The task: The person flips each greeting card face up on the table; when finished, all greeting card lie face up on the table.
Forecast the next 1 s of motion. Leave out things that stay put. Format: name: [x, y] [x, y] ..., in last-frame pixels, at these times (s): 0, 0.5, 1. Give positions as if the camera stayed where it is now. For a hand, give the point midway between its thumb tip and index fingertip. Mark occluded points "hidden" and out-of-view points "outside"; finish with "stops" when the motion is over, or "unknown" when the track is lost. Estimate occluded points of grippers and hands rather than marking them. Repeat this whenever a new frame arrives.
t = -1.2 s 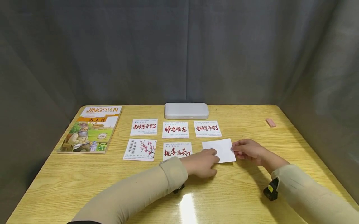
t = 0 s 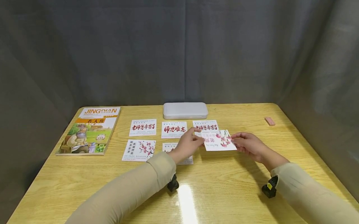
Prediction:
greeting card with pink carnations: [219, 140] [212, 163] [213, 134]
left hand: [203, 134] [208, 140] [195, 131]
right hand: [228, 138] [217, 145] [224, 136]

